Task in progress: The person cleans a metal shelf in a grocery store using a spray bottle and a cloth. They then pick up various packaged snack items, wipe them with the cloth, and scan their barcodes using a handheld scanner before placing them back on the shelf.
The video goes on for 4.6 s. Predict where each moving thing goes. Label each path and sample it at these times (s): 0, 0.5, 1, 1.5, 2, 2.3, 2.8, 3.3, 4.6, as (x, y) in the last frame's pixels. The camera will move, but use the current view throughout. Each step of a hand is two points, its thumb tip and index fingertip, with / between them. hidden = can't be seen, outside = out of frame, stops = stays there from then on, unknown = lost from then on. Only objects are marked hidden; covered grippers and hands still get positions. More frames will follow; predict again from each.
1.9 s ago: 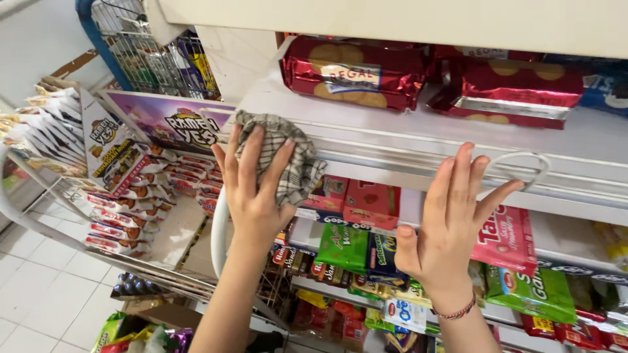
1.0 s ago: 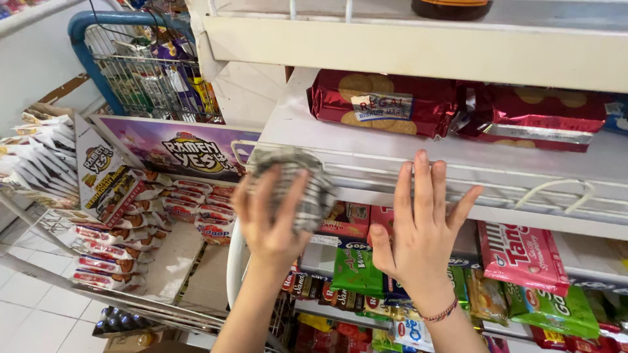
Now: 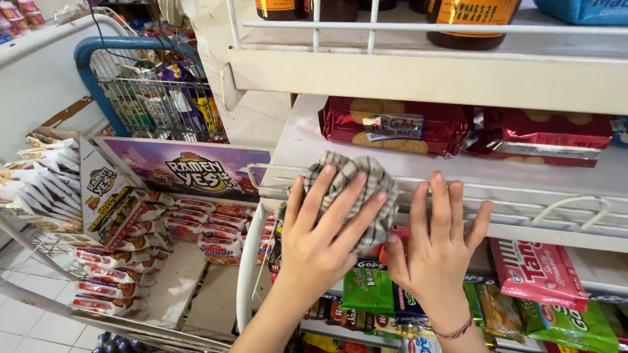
gray checkered cloth: (351, 199) (320, 204) (287, 277) outside outside outside outside outside outside
left hand: (352, 229)/(377, 196) (336, 220)/(348, 196) (279, 290)/(265, 254) outside outside outside outside outside outside
right hand: (394, 230)/(421, 184) (395, 231)/(425, 186) (352, 296)/(365, 231) outside/(297, 297) outside outside outside outside outside

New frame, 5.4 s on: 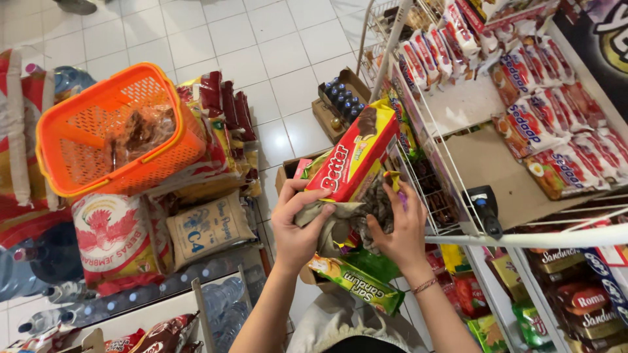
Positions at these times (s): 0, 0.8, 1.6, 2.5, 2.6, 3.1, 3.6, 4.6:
gray checkered cloth: (378, 208) (360, 220) stops
olive green cloth: (332, 221) (404, 314) outside outside outside outside (459, 304) (338, 194)
red and yellow Better biscuit pack: (355, 155) (458, 245) outside outside outside outside (449, 330) (441, 231)
left hand: (334, 208)/(326, 193) (408, 325)/(432, 314) outside outside outside outside (447, 344)/(470, 315) (355, 185)/(350, 165)
right hand: (367, 217)/(387, 184) (474, 251)/(438, 232) outside outside outside outside (466, 328)/(449, 297) (462, 232)/(442, 214)

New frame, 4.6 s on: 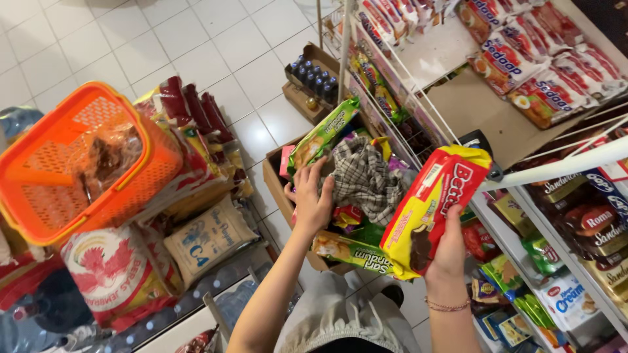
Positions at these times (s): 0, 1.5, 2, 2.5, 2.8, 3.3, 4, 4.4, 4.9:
gray checkered cloth: (365, 178) (512, 283) outside outside (518, 336) (492, 288) (438, 256) (357, 217) (343, 218)
olive green cloth: (319, 191) (300, 204) (300, 204) (300, 204) (300, 204) (300, 204) (300, 204) (300, 204) hidden
red and yellow Better biscuit pack: (435, 209) (464, 291) outside (566, 344) outside (445, 338) (416, 279) (456, 232) (429, 235)
left hand: (335, 179)/(326, 158) (486, 292)/(490, 252) outside outside/(461, 335) outside/(484, 294) (474, 326)/(465, 266) (415, 292)/(433, 255) (353, 246)/(352, 217) (383, 253)/(371, 194)
right hand: (457, 206)/(433, 190) (490, 294)/(481, 274) (543, 341)/(519, 306) outside/(565, 322) (524, 338)/(495, 312) (477, 325)/(486, 295) (449, 259)/(419, 236) (495, 231)/(456, 207) (434, 239)/(446, 205)

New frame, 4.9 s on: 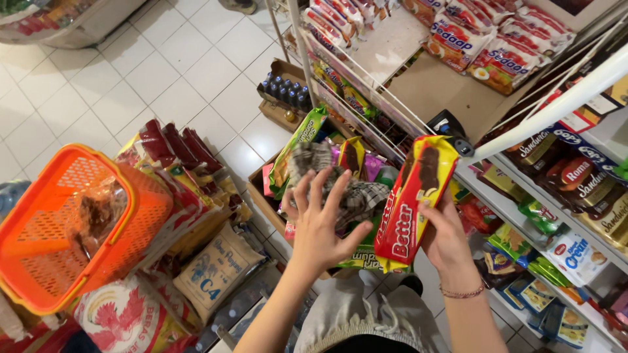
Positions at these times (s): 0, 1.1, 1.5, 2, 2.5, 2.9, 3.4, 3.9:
red and yellow Better biscuit pack: (416, 203) (518, 254) (521, 252) (515, 246) (523, 265) outside outside outside
black handheld barcode scanner: (449, 129) (449, 129) (440, 140) (425, 170) (462, 262) (588, 346) outside outside
left hand: (372, 228)/(349, 175) (451, 153)/(445, 154) (437, 154)/(429, 148) (445, 228)/(440, 168) (465, 302)/(473, 283) outside/(593, 346) outside outside
right hand: (421, 205)/(426, 171) (569, 310)/(563, 282) (572, 306)/(568, 281) (561, 296)/(554, 274) (556, 324)/(564, 304) outside outside outside

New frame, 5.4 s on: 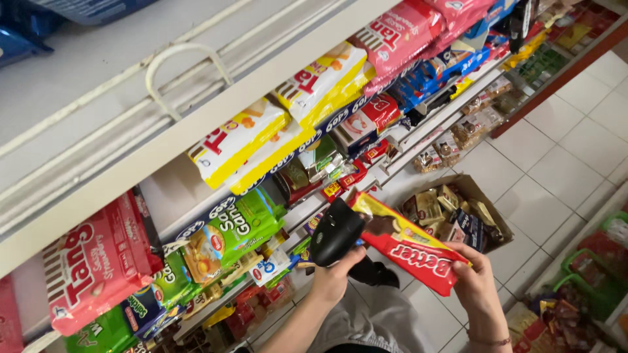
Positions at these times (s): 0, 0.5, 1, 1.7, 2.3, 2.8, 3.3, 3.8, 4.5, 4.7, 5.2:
red and yellow Better biscuit pack: (410, 243) (451, 132) (447, 95) (439, 94) (435, 100) (406, 109) hidden hidden hidden hidden hidden
black handheld barcode scanner: (338, 233) (447, 207) (485, 162) (462, 132) (448, 142) (350, 252) outside outside outside outside outside
left hand: (362, 253)/(360, 233) (470, 228)/(441, 176) (495, 173)/(469, 136) (477, 137)/(460, 117) (462, 145)/(441, 129) (371, 250)/(347, 244) outside outside outside outside outside
right hand: (456, 261)/(443, 246) (485, 168)/(474, 160) (464, 123)/(460, 125) (447, 113)/(442, 110) (443, 119)/(443, 111) (366, 219)/(360, 218) outside outside outside outside outside

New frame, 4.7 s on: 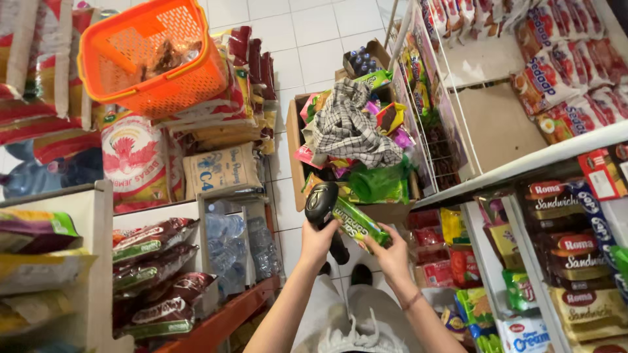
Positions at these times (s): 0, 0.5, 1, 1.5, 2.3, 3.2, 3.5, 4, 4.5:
black handheld barcode scanner: (322, 207) (323, 205) (344, 241) (410, 293) outside outside outside outside outside
green Sari Gandum biscuit pack: (353, 218) (352, 244) (374, 250) (456, 327) outside outside outside outside outside
left hand: (339, 222)/(335, 213) (332, 220)/(335, 205) (354, 268)/(358, 249) (399, 311)/(408, 291) outside outside outside outside outside
right hand: (366, 238)/(375, 225) (364, 282)/(358, 258) (402, 294)/(405, 278) outside outside outside outside outside outside

